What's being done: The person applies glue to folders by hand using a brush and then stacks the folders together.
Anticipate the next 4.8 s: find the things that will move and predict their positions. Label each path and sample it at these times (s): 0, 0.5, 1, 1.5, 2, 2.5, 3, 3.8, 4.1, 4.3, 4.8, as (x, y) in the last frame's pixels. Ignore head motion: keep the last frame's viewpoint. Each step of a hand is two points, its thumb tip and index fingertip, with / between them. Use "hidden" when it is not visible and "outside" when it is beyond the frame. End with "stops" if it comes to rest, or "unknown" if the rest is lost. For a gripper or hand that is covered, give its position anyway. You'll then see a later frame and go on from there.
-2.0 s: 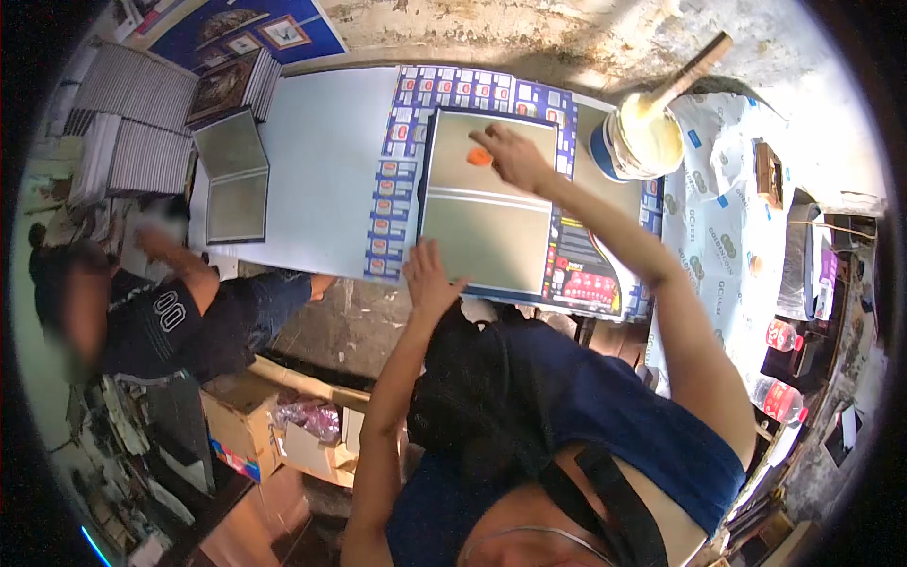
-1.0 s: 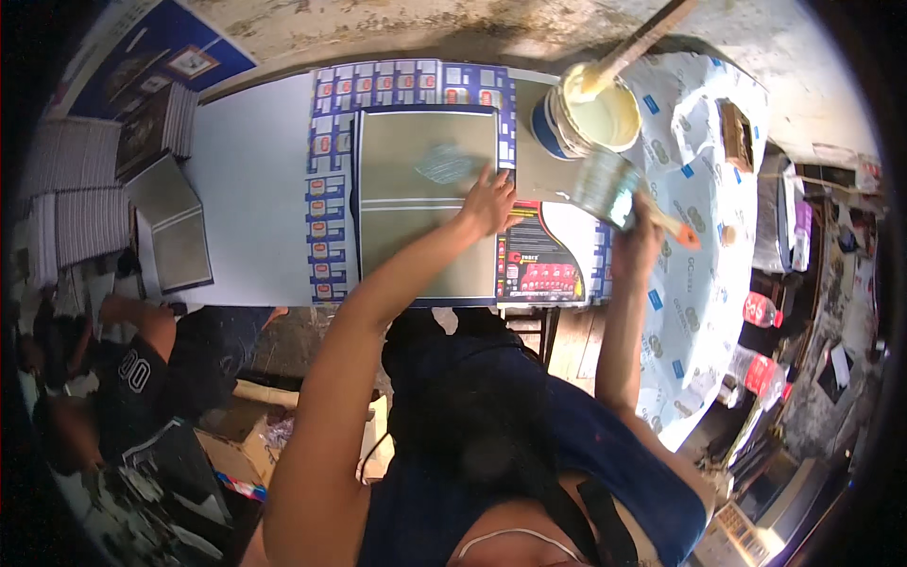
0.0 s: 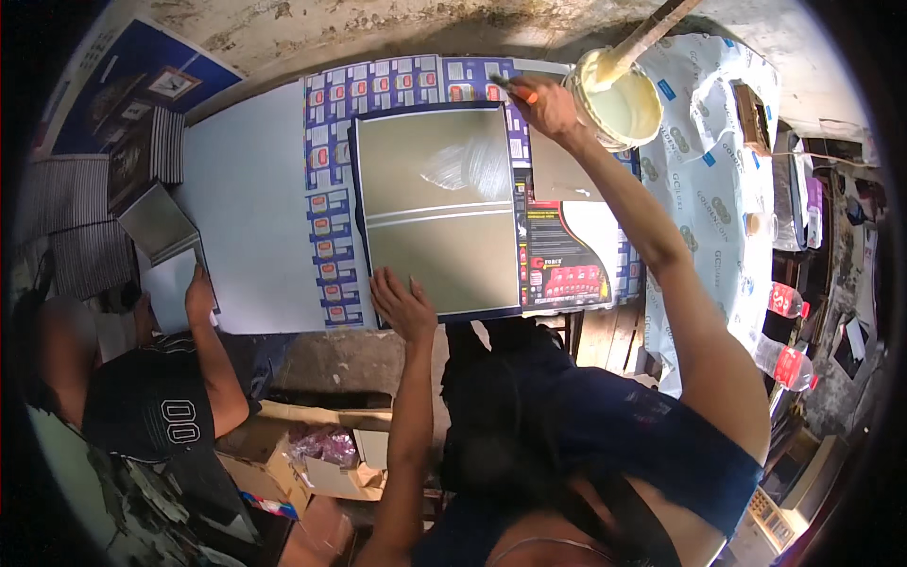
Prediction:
wide glue brush with orange-tipped handle: (516, 89) (481, 96) (434, 166) (392, 112) (345, 117) (410, 225) (455, 197) (518, 110) (483, 120) (452, 87) (358, 106)
right hand: (516, 111)/(513, 100) (468, 113)/(466, 104) (427, 156)/(429, 139) (390, 117)/(399, 110) (362, 143)/(346, 136) (422, 212)/(402, 215) (469, 212)/(461, 210) (518, 118)/(516, 111) (492, 128)/(478, 118) (450, 97)/(444, 94) (373, 103)/(368, 99)

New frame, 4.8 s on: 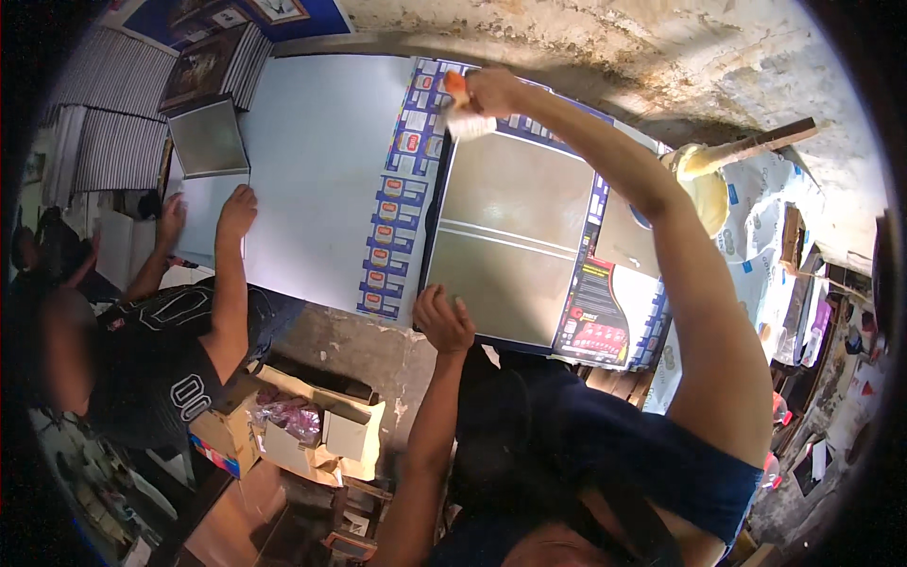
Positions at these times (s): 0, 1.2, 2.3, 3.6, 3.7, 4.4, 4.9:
wide glue brush with orange-tipped handle: (463, 108) (569, 290) (753, 251) (476, 261) (471, 252) (443, 323) (463, 310)
left hand: (460, 299)/(442, 287) (459, 298)/(440, 284) (455, 295)/(435, 286) (549, 167)/(517, 156) (550, 167)/(520, 156) (547, 175)/(521, 156) (545, 175)/(518, 147)
right hand: (480, 111)/(475, 104) (572, 303)/(563, 296) (743, 259)/(746, 248) (456, 315)/(442, 293) (454, 311)/(441, 290) (447, 316)/(440, 300) (446, 347)/(441, 325)

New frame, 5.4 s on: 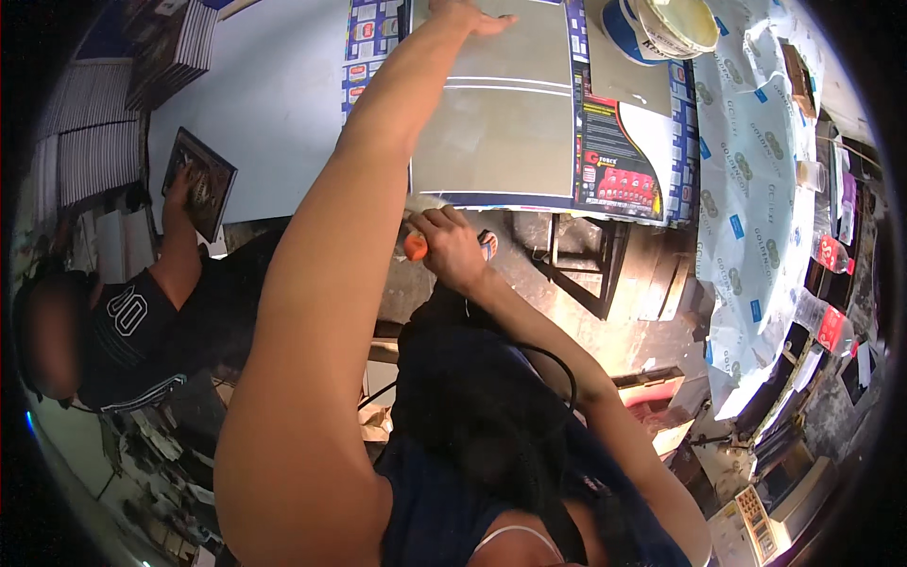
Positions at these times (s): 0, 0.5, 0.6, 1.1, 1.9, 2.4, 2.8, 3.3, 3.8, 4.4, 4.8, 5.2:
wide glue brush with orange-tipped handle: (417, 232) (445, 118) (435, 110) (603, 229) (631, 198) (680, 217) (693, 237) (685, 201) (685, 204) (721, 195) (703, 259) (700, 278)
left hand: (509, 20)/(473, 6) (501, 16)/(473, 3) (499, 15)/(474, 2) (434, 96)/(419, 74) (452, 215)/(430, 185) (458, 210)/(433, 185) (450, 206)/(434, 183) (389, 236)/(364, 215) (391, 267)/(366, 251) (408, 206)/(388, 178) (430, 193)/(400, 170) (424, 200)/(412, 191)
right hand: (433, 229)/(419, 208) (450, 140)/(438, 112) (437, 138)/(421, 116) (585, 232)/(583, 221) (619, 186)/(628, 194) (689, 206)/(677, 194) (705, 236)/(695, 222) (695, 201)/(685, 196) (698, 204)/(686, 201) (733, 221)/(726, 209) (715, 274)/(712, 263) (708, 290)/(702, 283)

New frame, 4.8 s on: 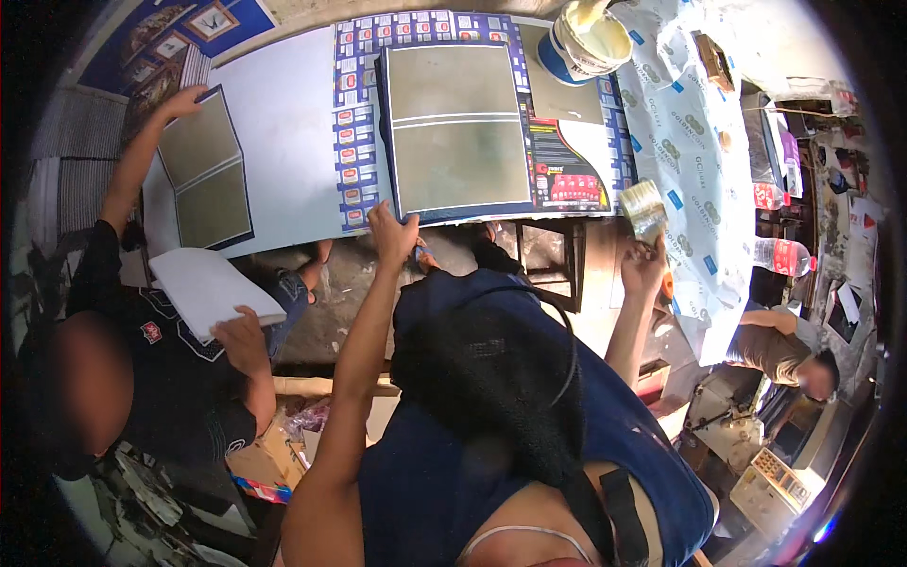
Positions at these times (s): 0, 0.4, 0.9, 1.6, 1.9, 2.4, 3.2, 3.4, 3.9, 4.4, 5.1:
wide glue brush with orange-tipped handle: (649, 230) (651, 247) (645, 214) (536, 169) (531, 173) (534, 178) (643, 155) (654, 165) (652, 152) (648, 154) (606, 93)
navy folder with grey board lining: (456, 120) (456, 120) (456, 120) (456, 120) (456, 120) (449, 121) (462, 104) (459, 90) (457, 117) (446, 115) (436, 132)
left hand: (413, 215)/(386, 199) (406, 224)/(395, 219) (403, 219)/(396, 223) (398, 214)/(377, 218) (397, 206)/(361, 215) (390, 211)/(366, 209) (391, 95)/(367, 96) (396, 71)/(360, 69) (383, 149)/(370, 153) (400, 164)/(379, 180) (386, 200)/(370, 210)
right hand: (662, 238)/(657, 231) (660, 255)/(654, 250) (657, 223)/(651, 217) (544, 165)/(531, 159) (537, 168)/(528, 165) (544, 170)/(532, 167) (664, 159)/(647, 138) (673, 168)/(655, 145) (674, 159)/(655, 135) (669, 159)/(650, 136) (605, 92)/(612, 93)

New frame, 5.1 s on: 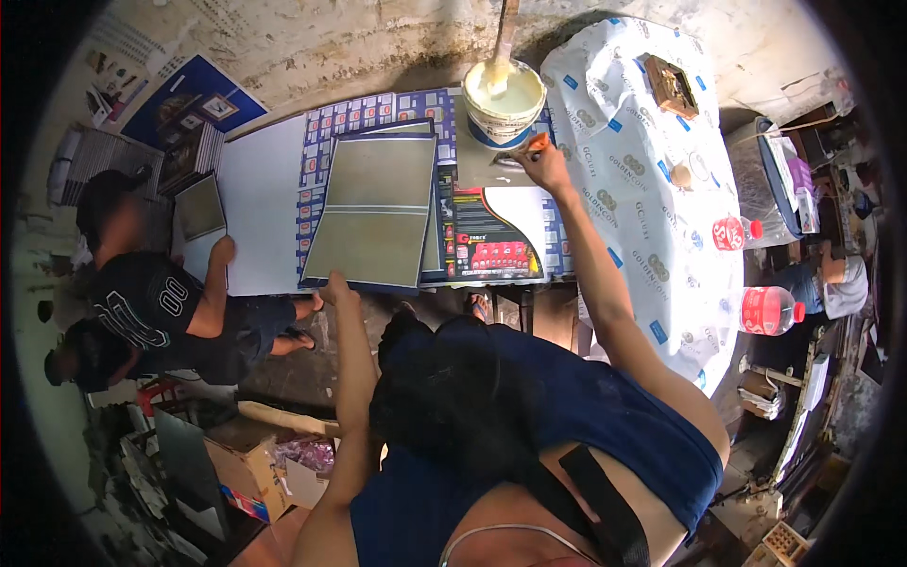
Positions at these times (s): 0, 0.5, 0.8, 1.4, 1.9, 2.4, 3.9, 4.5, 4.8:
wide glue brush with orange-tipped handle: (522, 152) (547, 186) (588, 229) (622, 297) (540, 65) (510, 70) (422, 35) (398, 157) (389, 146)
navy folder with grey board lining: (376, 208) (295, 175) (289, 184) (381, 209) (386, 207) (393, 209) (385, 200) stops
left hand: (332, 266)/(325, 274) (194, 191)/(177, 168) (229, 82)/(251, 45) (338, 168)/(321, 165) (335, 255)/(331, 255) (346, 265)/(335, 261) (401, 271)/(423, 286) (396, 272)/(378, 255) (398, 275)/(379, 256)
right hand: (519, 151)/(530, 150) (544, 183)/(544, 180) (586, 226)/(586, 221) (638, 302)/(634, 298) (535, 60)/(549, 73) (499, 58)/(515, 66) (426, 38)/(411, 19) (395, 147)/(393, 138) (388, 153)/(376, 149)

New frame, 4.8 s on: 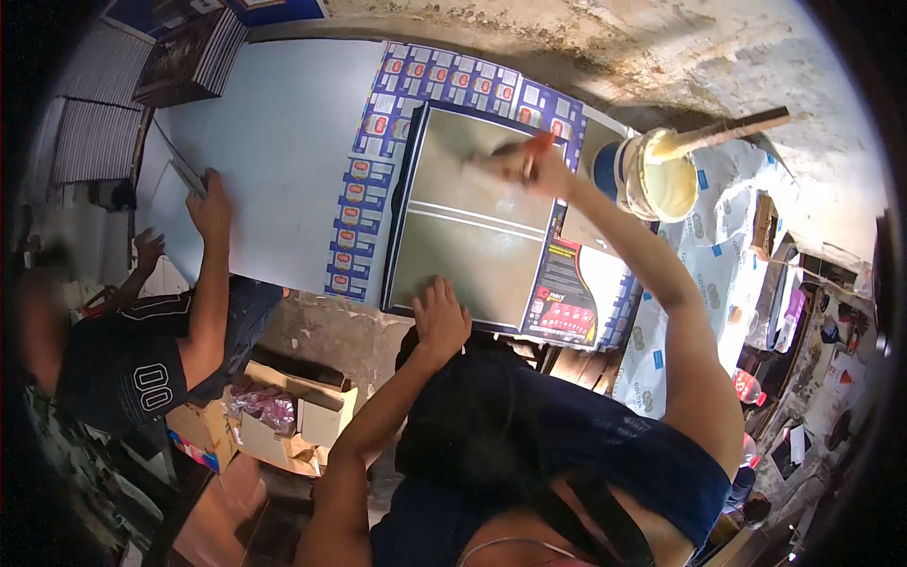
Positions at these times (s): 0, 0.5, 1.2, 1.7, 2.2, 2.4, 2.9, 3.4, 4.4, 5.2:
wide glue brush with orange-tipped handle: (513, 160) (471, 151) (449, 154) (427, 127) (460, 106) (477, 101) (518, 126) (541, 184) (587, 323) (590, 405)
navy folder with grey board lining: (476, 220) (476, 220) (476, 220) (476, 220) (476, 220) (476, 220) (476, 220) (476, 220) (476, 220) (453, 209)
left hand: (464, 312)/(444, 281) (465, 317)/(446, 285) (465, 317)/(447, 286) (465, 316)/(448, 284) (469, 322)/(448, 283) (470, 324)/(447, 282) (471, 327)/(443, 280) (465, 325)/(441, 279) (438, 288)/(427, 258) (538, 266)/(532, 242)
right hand: (508, 169)/(494, 155) (476, 132)/(472, 122) (446, 130)/(444, 124) (436, 150)/(433, 143) (460, 98)/(461, 87) (478, 111)/(473, 103) (518, 128)/(517, 121) (540, 186)/(546, 176) (585, 318)/(587, 318) (597, 403)/(599, 404)

